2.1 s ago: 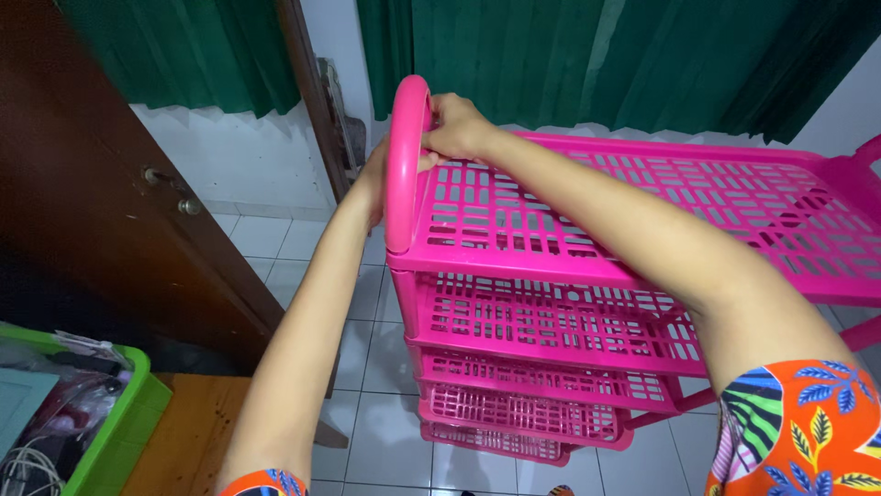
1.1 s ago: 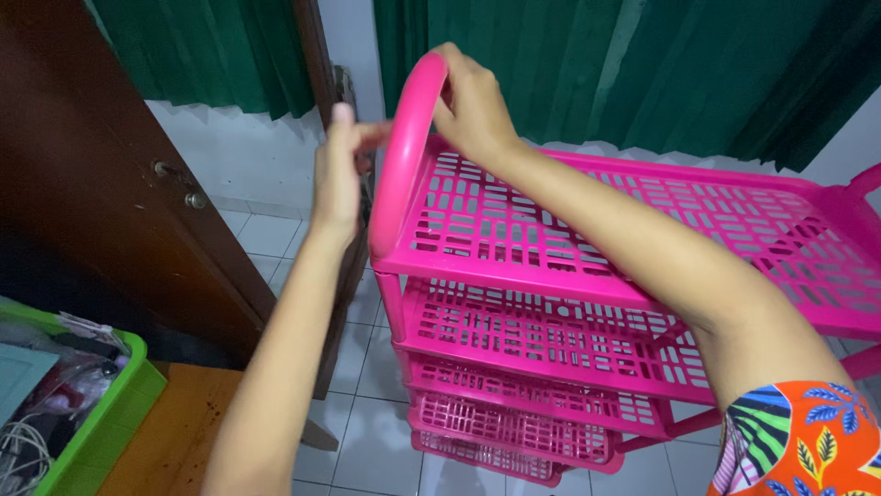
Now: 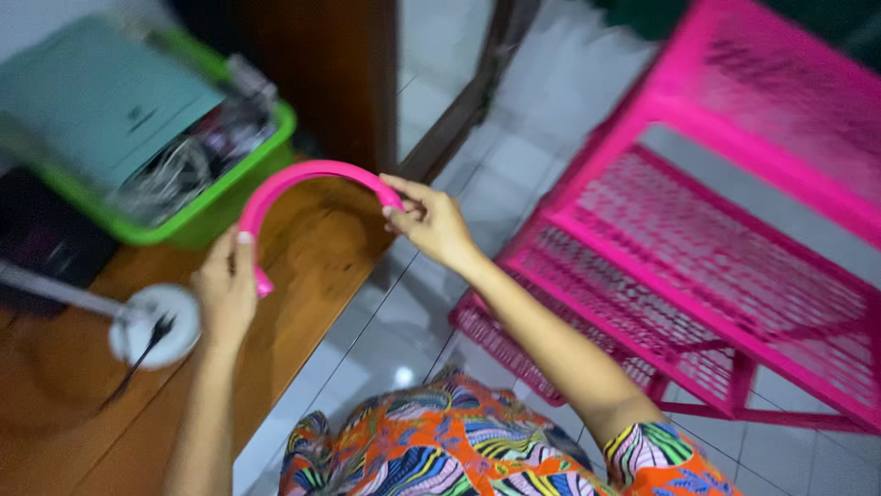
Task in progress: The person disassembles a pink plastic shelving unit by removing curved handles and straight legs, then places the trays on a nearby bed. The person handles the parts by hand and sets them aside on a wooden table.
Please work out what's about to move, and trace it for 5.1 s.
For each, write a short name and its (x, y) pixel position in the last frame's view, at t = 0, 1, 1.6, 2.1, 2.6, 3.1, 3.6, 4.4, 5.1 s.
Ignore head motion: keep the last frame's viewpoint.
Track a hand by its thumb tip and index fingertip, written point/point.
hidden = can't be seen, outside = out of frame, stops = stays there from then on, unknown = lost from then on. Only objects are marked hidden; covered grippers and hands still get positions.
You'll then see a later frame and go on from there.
curved pink plastic handle: (306, 171) (289, 261) stops
left hand: (245, 232)/(245, 219) (242, 351)/(239, 342) (280, 277)/(285, 263) (499, 270)/(514, 247) outside outside outside outside outside
right hand: (390, 212)/(387, 179) (317, 272)/(330, 263) (323, 275)/(319, 252) (509, 309)/(509, 274) outside outside outside outside outside

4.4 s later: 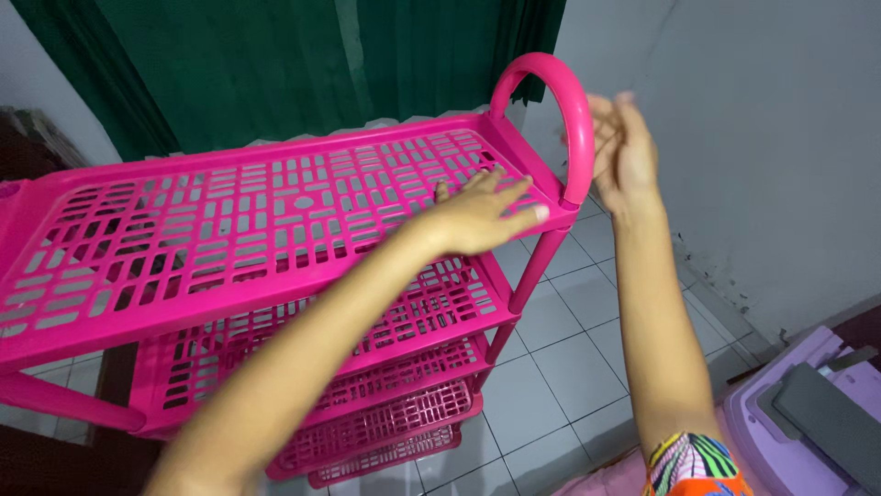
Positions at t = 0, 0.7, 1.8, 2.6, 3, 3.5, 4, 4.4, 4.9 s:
curved pink plastic handle: (562, 83) (560, 84) (472, 83) outside outside outside outside outside outside
left hand: (540, 215)/(524, 179) (519, 181)/(479, 139) (502, 184)/(508, 166) outside outside outside outside outside outside
right hand: (613, 99)/(574, 98) (490, 104)/(495, 87) (480, 78)/(483, 60) (203, 397)/(178, 310) outside outside outside outside outside

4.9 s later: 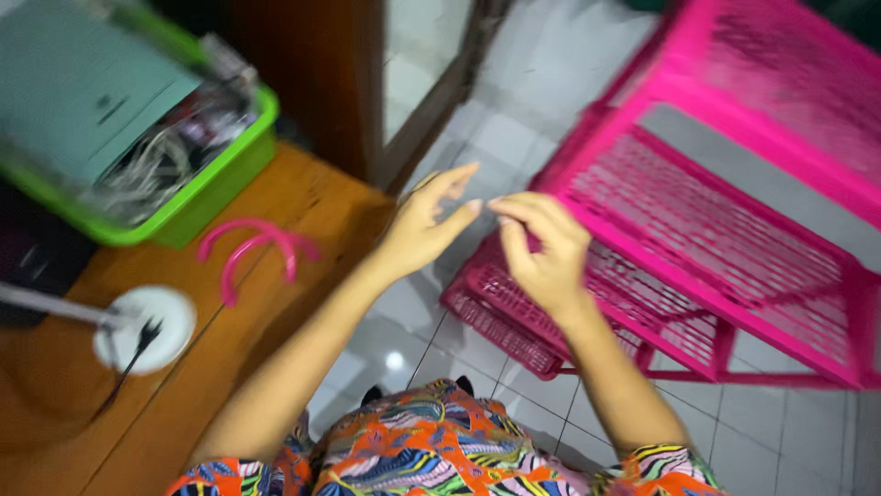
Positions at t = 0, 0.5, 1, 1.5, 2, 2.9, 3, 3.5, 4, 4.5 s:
pink perforated plastic tray: (798, 90) (798, 90) (802, 185) (808, 187) (802, 198) (775, 245) (766, 245) (765, 245) (760, 245) (772, 217)
left hand: (473, 213)/(468, 174) (643, 145)/(646, 55) (636, 120)/(641, 94) (644, 123)/(653, 83) (641, 126)/(651, 79) (703, 78)/(710, 80) (701, 83)/(707, 85) (685, 106)/(693, 108) (687, 81)/(695, 79) (779, 105)/(755, 68)
right hand: (508, 216)/(499, 206) (690, 146)/(740, 82) (680, 156)/(711, 62) (654, 120)/(660, 86) (675, 145)/(678, 72) (725, 87)/(693, 58) (717, 88)/(689, 56) (712, 77)/(688, 62) (737, 76)/outside (870, 237)/(846, 180)

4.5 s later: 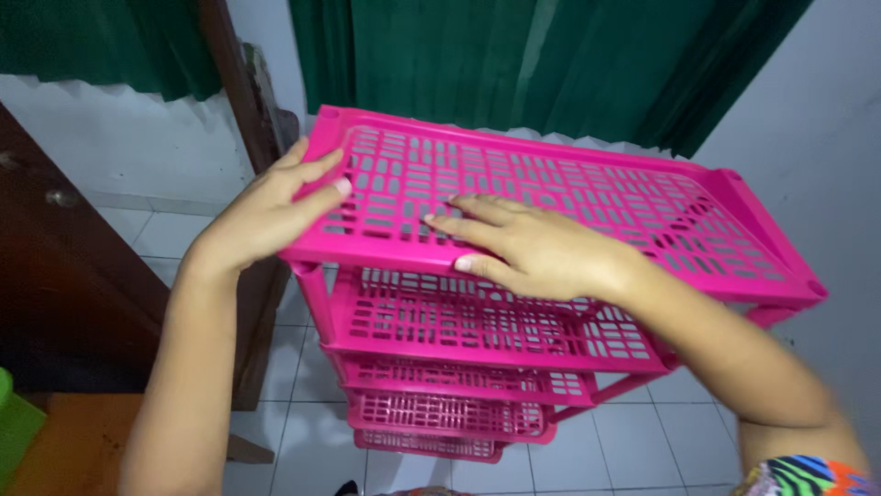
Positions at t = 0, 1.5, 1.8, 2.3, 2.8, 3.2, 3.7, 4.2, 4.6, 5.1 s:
pink perforated plastic tray: (534, 203) (556, 194) (560, 189) (555, 191) (511, 197) (508, 198) (522, 208) (547, 205) (574, 197) (577, 190)
left hand: (346, 183)/(337, 149) (795, 297)/(861, 265) (793, 302)/(869, 253) (839, 221)/(774, 204) (770, 179)/(717, 153) (766, 197)/(705, 152) (798, 203)/(740, 153) (663, 322)/(703, 225) (534, 273)/(587, 209) (533, 243)/(571, 211)
right hand: (460, 265)/(430, 219) (818, 299)/(787, 272) (837, 283)/(805, 251) (757, 220)/(747, 205) (726, 203)/(706, 195) (720, 202)/(699, 193) (717, 203)/(697, 196) (747, 183)/(716, 189) (758, 191)/(719, 201) (779, 204)/(750, 188)

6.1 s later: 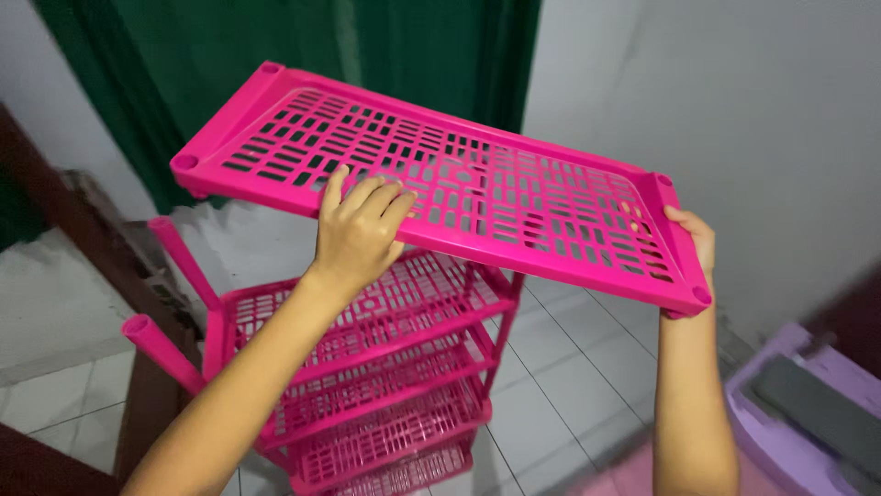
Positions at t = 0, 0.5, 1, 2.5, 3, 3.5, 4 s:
pink perforated plastic tray: (461, 179) (629, 279) (808, 447) outside outside outside outside
left hand: (398, 225)/(409, 197) (554, 305)/(571, 280) (694, 436)/(733, 417) outside outside outside (626, 458)/(623, 431)
right hand: (670, 206)/(639, 194) (867, 398)/(824, 365) outside outside outside outside outside/(666, 479)

